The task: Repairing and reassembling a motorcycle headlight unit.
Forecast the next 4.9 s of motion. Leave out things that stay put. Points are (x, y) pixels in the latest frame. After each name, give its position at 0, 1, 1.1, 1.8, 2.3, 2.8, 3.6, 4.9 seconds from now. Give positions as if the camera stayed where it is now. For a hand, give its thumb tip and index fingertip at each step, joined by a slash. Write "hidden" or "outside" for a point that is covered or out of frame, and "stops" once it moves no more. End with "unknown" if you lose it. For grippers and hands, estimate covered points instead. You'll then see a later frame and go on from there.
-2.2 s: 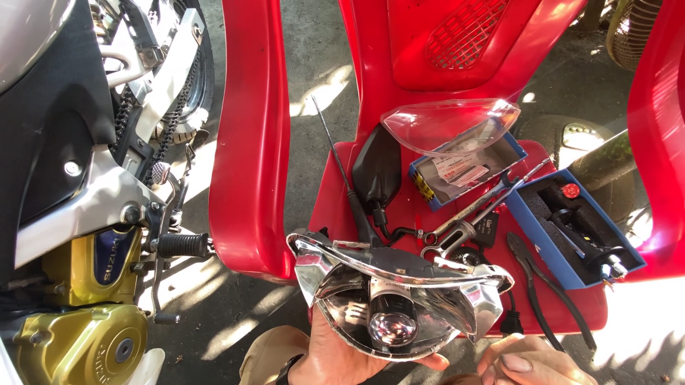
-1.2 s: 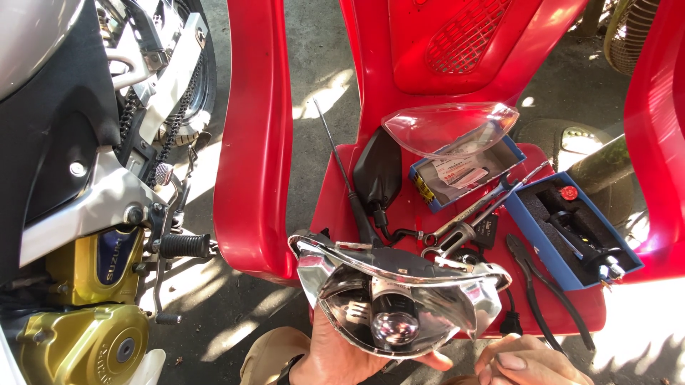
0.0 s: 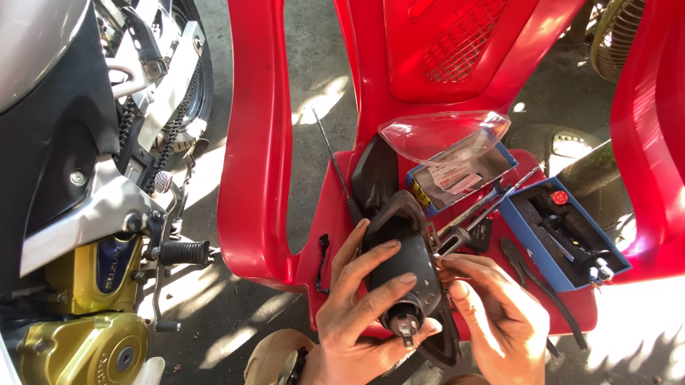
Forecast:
black and chrome headlight housing: (412, 273) (405, 208) (407, 209) (413, 212) stops
LED projector bulb: (405, 317) (421, 254) (419, 255) (422, 250) stops
left hand: (436, 327)/(411, 278) (345, 245)/(325, 215) (345, 241)/(331, 218) (353, 241)/(343, 225) stops
right hand: (454, 284)/(449, 262) (482, 197)/(479, 171) (483, 200)/(481, 175) (483, 204)/(478, 179) stops

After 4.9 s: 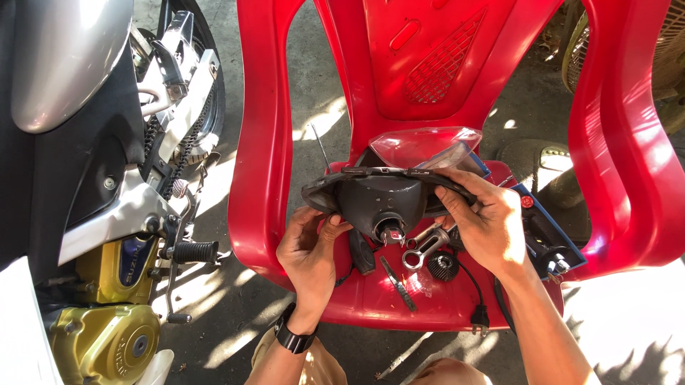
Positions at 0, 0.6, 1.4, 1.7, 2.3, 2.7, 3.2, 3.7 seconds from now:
black and chrome headlight housing: (385, 197) (383, 198) (383, 198) (383, 198) (386, 192) (354, 214) (337, 252) (327, 240)
LED projector bulb: (391, 229) (389, 230) (389, 231) (388, 233) (381, 221) (320, 234) (349, 268) (335, 251)
left hand: (336, 221)/(328, 207) (335, 222)/(327, 207) (335, 222)/(327, 208) (335, 223)/(327, 210) (338, 226)/(303, 197) (349, 237)/(319, 197) (306, 237)/(337, 223) (286, 236)/(350, 214)
right hand: (439, 192)/(435, 172) (438, 193)/(435, 174) (438, 195)/(435, 174) (438, 195)/(435, 174) (437, 191)/(434, 174) (388, 252)/(407, 218) (401, 295)/(412, 276) (398, 276)/(403, 262)

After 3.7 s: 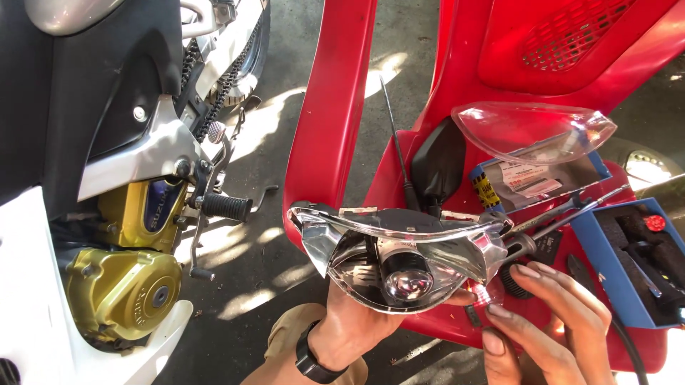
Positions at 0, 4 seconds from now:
black and chrome headlight housing: (396, 255) (414, 318)
LED projector bulb: (405, 272) (390, 338)
right hand: (485, 323)/(495, 305) (499, 375)/(506, 371)

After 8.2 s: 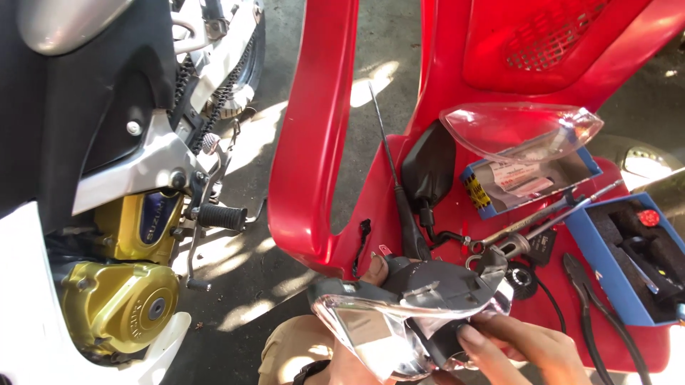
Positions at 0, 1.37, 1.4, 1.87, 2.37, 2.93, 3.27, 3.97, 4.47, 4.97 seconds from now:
black and chrome headlight housing: (417, 310) (393, 292) (392, 290) (392, 285) (398, 293) (393, 300) (387, 297) (451, 334) (443, 326) (424, 313)
LED projector bulb: (444, 340) (417, 324) (416, 322) (416, 316) (418, 328) (417, 334) (405, 326) (380, 303) (377, 322) (377, 273)
right hand: (470, 344)/(477, 315) (433, 340)/(440, 296) (432, 338)/(440, 294) (419, 329)/(435, 284) (414, 350)/(435, 306) (411, 359)/(433, 310) outside/(498, 323) unknown

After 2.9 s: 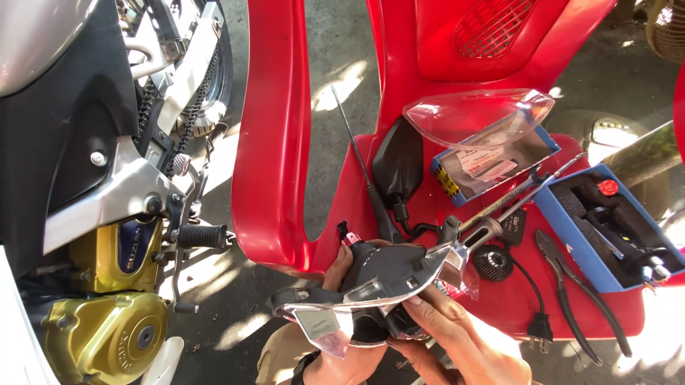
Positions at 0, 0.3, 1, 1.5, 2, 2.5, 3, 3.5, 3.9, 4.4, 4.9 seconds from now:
black and chrome headlight housing: (375, 287) (369, 284) (423, 310) (416, 304) (408, 295) (365, 268) (386, 289) (390, 290) (391, 295) stops
LED projector bulb: (400, 317) (389, 310) (353, 289) (355, 308) (359, 263) (386, 281) (404, 309) (404, 309) (406, 313) (408, 315) (411, 317)
left hand: (336, 257)/(386, 247) (314, 266)/(367, 241) (379, 312)/(402, 267) (388, 324)/(396, 287) (367, 280)/(384, 255) (310, 254)/(364, 233) (348, 282)/(401, 265) (351, 287)/(400, 270) (354, 291)/(400, 275) (355, 289)/(397, 275) (359, 285)/(400, 273)
right hand: (398, 341)/(412, 291) (453, 367)/(475, 295) unknown

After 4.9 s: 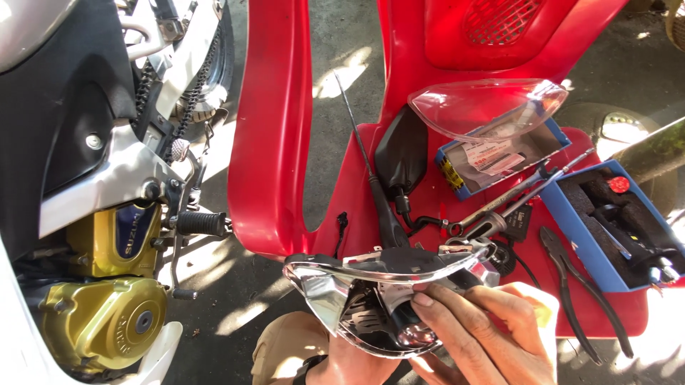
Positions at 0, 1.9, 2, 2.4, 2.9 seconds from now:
black and chrome headlight housing: (387, 294) (410, 313) (408, 308) (326, 301) (339, 294)
LED projector bulb: (407, 315) (357, 291) (366, 285) (453, 316) (457, 315)
left hand: (354, 282)/(396, 270) (394, 305)/(401, 277) (386, 304)/(396, 275) (254, 313)/(307, 267) (274, 276)/(331, 252)

